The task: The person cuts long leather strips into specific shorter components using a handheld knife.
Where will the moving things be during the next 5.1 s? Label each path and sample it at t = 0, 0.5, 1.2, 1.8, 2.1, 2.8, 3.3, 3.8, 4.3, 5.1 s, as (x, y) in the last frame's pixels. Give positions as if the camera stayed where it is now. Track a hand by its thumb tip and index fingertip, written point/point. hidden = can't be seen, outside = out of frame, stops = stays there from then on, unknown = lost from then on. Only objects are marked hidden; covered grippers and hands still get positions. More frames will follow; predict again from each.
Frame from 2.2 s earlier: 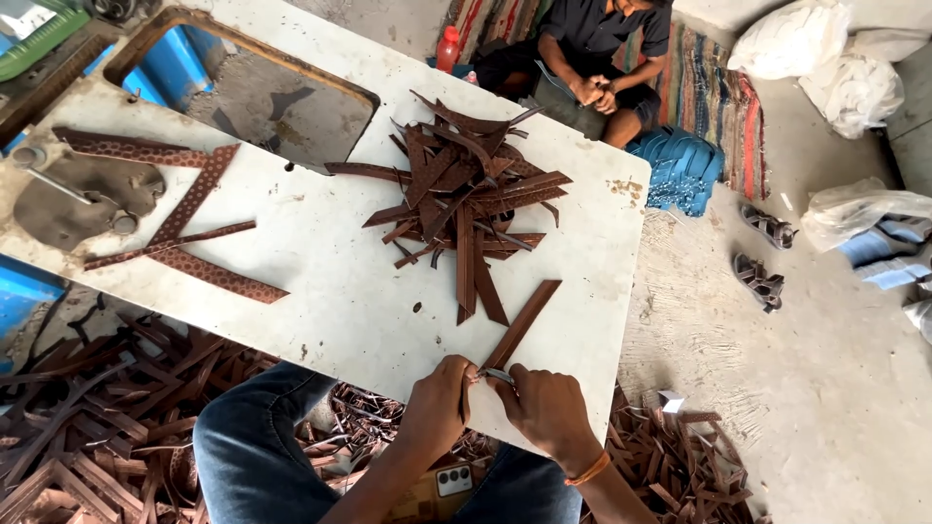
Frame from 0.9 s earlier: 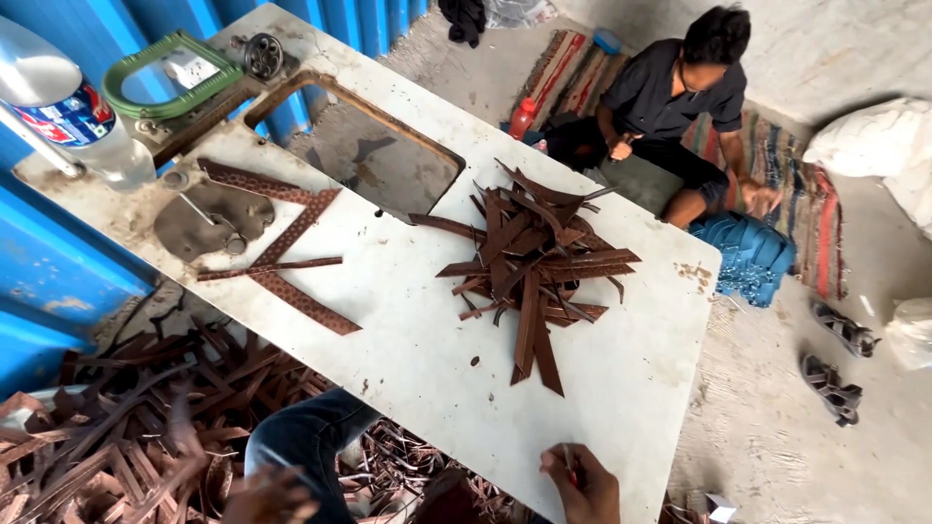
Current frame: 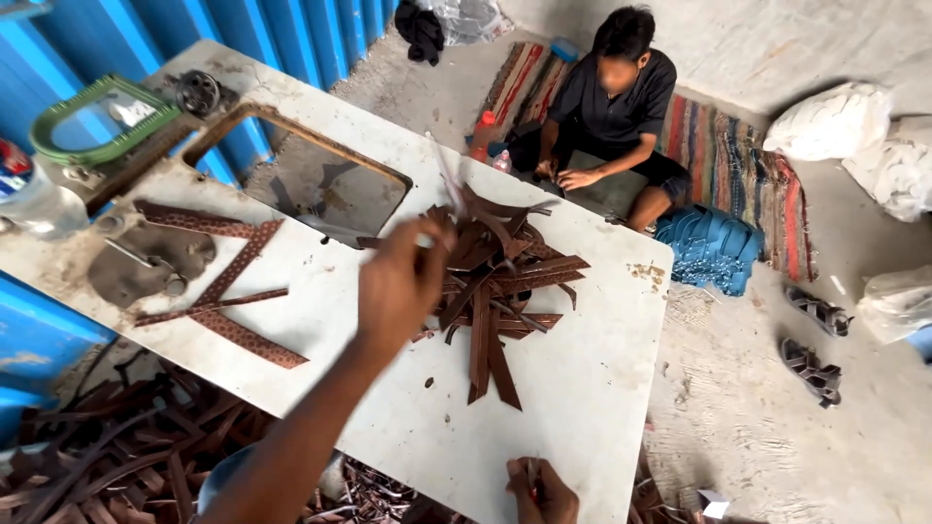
small handheld knife: (530, 476) (537, 476) (549, 476) (537, 492) (531, 501) (516, 492) (516, 489) stops
brown V-shaped leather strap: (449, 204) (515, 431) (511, 421) (512, 436) (509, 434) (512, 437) (513, 436) (510, 428) stops
left hand: (443, 247)/(440, 241) (491, 435)/(507, 426) (500, 484)/(506, 469) (493, 487)/(490, 466) (489, 467)/(485, 472) (493, 466)/(485, 469) (494, 466)/(486, 469) (491, 466)/(486, 465) (484, 464)/(481, 463) (484, 470)/(479, 470)
right hand: (520, 467)/(516, 473) (638, 519)/(630, 512) (563, 492)/(562, 465) (508, 490)/(507, 474) (512, 496)/(528, 515) (507, 497)/(530, 510) (508, 498)/(535, 520) (508, 487)/(531, 513) stops

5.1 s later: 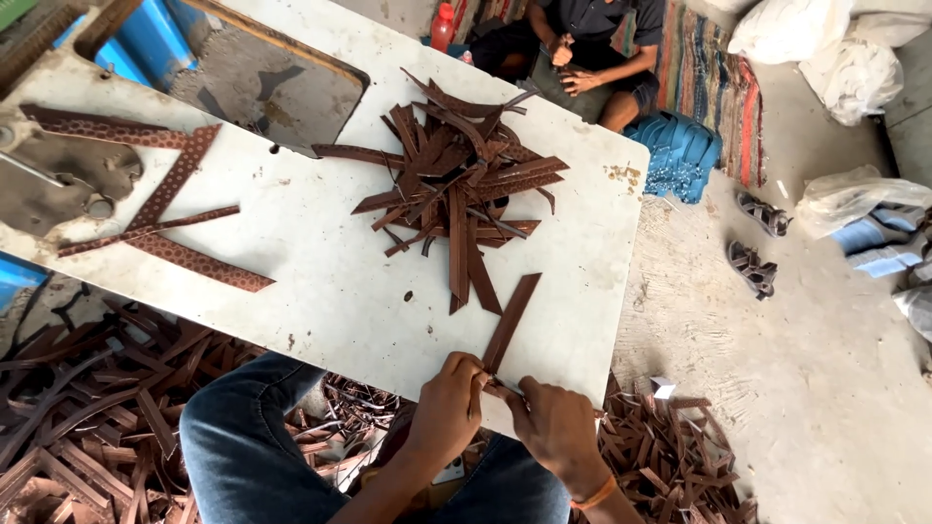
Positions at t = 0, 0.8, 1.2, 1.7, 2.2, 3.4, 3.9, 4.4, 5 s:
small handheld knife: (508, 389) (503, 390) (503, 387) (502, 384) (495, 392) (508, 403) (519, 389) (529, 377) (528, 381)
brown V-shaped leather strap: (499, 342) (502, 347) (501, 349) (500, 343) (499, 352) (493, 355) (410, 405) hidden hidden
left hand: (482, 377)/(477, 378) (473, 373)/(473, 370) (474, 375)/(472, 371) (467, 372)/(470, 374) (466, 384)/(460, 378) (380, 396)/(388, 406) (380, 420)/(404, 421) (256, 411)/(276, 406) (477, 151)/(455, 143)
right hand: (503, 392)/(526, 411) (503, 398)/(521, 410) (496, 393)/(523, 410) (495, 393)/(514, 411) (489, 400)/(512, 411) (485, 414)/(508, 388) (445, 460)/(443, 440) (505, 375)/(509, 371) (511, 366)/(513, 374)

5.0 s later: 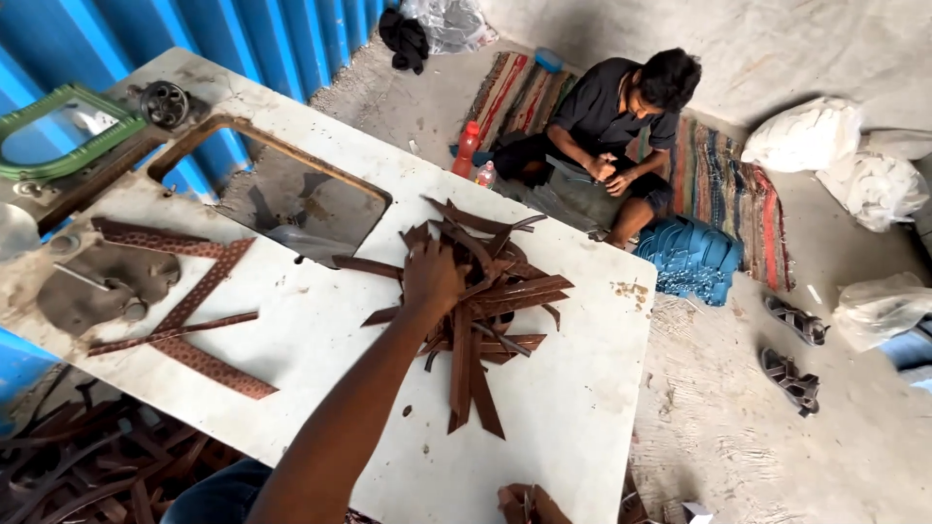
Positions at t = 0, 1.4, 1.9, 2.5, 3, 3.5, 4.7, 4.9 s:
small handheld knife: (527, 505) (569, 512) outside (557, 514) outside outside (515, 507) (517, 507)
brown V-shaped leather strap: hidden (520, 469) (521, 448) (507, 457) (519, 461) (514, 457) stops
left hand: (469, 264)/(450, 255) (490, 457)/(496, 450) (505, 501)/(502, 485) (492, 506)/(484, 491) (496, 498)/(492, 488) (499, 491)/(494, 490) (485, 485)/(485, 487) (482, 485)/(481, 486)
right hand: (508, 486)/(511, 495) (567, 501)/(570, 469) outside (537, 506)/(554, 523) (527, 522)/outside outside (513, 513)/outside (507, 514)/outside

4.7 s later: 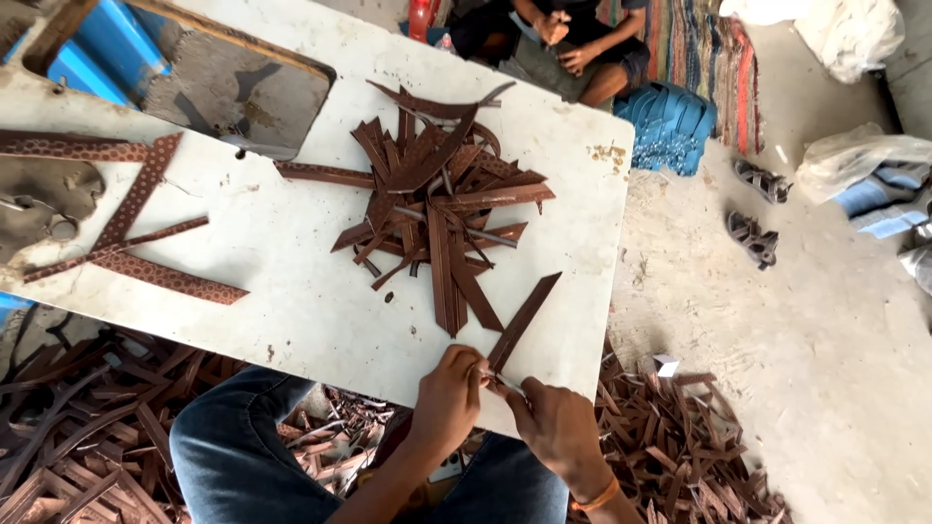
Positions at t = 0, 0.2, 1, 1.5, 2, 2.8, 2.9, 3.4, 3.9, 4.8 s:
small handheld knife: (511, 386) (513, 385) (506, 384) (503, 380) (501, 380) (498, 384) (494, 383) (496, 382) (490, 379) (486, 380)
brown V-shaped leather strap: (508, 341) (507, 339) (503, 337) (503, 338) (500, 339) (500, 341) (499, 340) (500, 339) (485, 338) (484, 343)
left hand: (482, 369)/(482, 371) (480, 369)/(478, 371) (483, 374)/(478, 378) (470, 368)/(468, 372) (471, 373)/(468, 374) (463, 371)/(466, 373) (462, 367)/(466, 372) (465, 380)/(457, 378) (445, 357)/(450, 367) (447, 377)/(448, 375)
right hand: (510, 390)/(527, 408) (505, 392)/(531, 414) (507, 392)/(523, 405) (499, 390)/(519, 398) (493, 390)/(522, 407) (489, 393)/(511, 405) (488, 392)/(510, 403) (487, 392)/(514, 409) (484, 389)/(503, 394) (480, 389)/(504, 399)

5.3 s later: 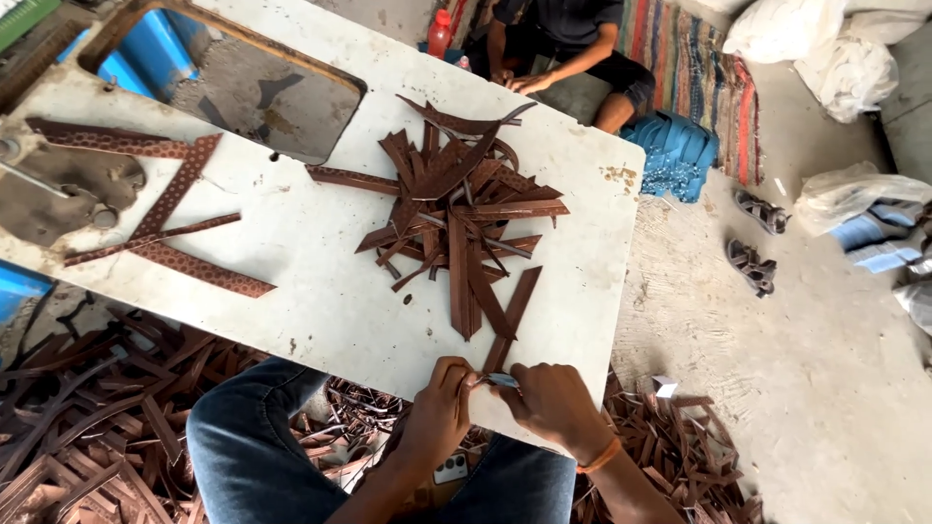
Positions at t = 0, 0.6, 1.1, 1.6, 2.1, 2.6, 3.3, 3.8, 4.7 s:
small handheld knife: (502, 380) (521, 412) (532, 399) (542, 387) (549, 382) (550, 390) (552, 402) (548, 394) (540, 406)
brown V-shaped leather strap: (501, 345) (490, 378) (422, 395) hidden hidden hidden hidden hidden hidden
brown V-shaped leather strap: hidden hidden hidden hidden (471, 286) (472, 336) (511, 339) (516, 350) (532, 351)
left hand: (471, 381)/(468, 377) (393, 380)/(408, 380) (358, 415)/(399, 437) (232, 462)/(261, 455) (479, 268)/(459, 272) (499, 384)/(504, 375) (495, 381)/(492, 371) (511, 389)/(492, 379) (517, 395)/(514, 380)
right hand: (497, 388)/(516, 397) (514, 418)/(525, 413) (464, 453)/(463, 426) (520, 383)/(518, 382) (528, 369)/(521, 379) (581, 388)/(575, 379) (550, 401)/(559, 390) (531, 389)/(530, 393) (529, 399)/(530, 410)

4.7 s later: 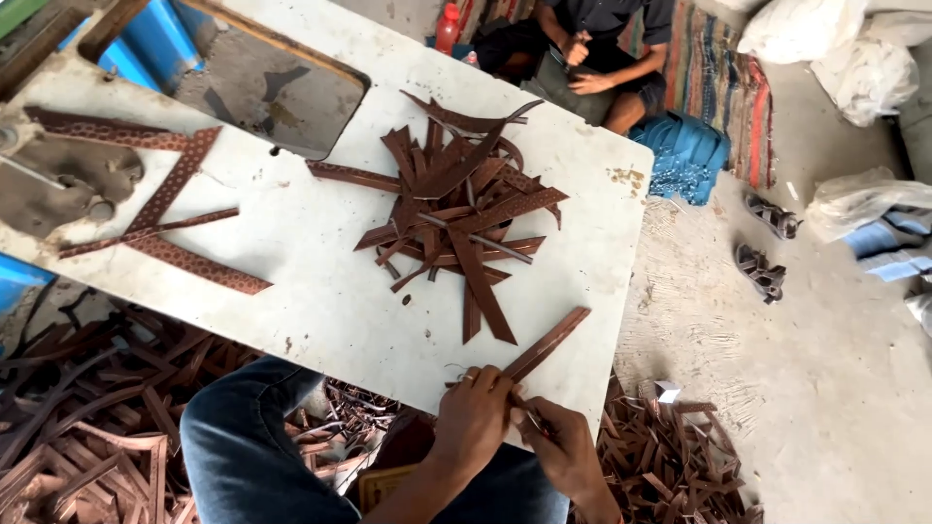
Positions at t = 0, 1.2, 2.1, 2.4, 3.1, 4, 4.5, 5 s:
small handheld knife: (534, 418) (529, 395) (529, 390) (529, 390) (527, 398) (524, 392) (518, 390) (506, 391)
left hand: (510, 405)/(508, 391) (508, 392)/(500, 388) (504, 382)/(495, 385) (504, 383)/(496, 383) (493, 382)/(490, 382) (488, 386)/(488, 381) (466, 368)/(472, 376) (471, 372)/(475, 380)
right hand: (523, 411)/(523, 421) (522, 400)/(545, 426) (518, 394)/(550, 422) (517, 397)/(552, 424) (520, 405)/(545, 423) (515, 400)/(543, 416) (511, 399)/(535, 417) (494, 396)/(526, 418)

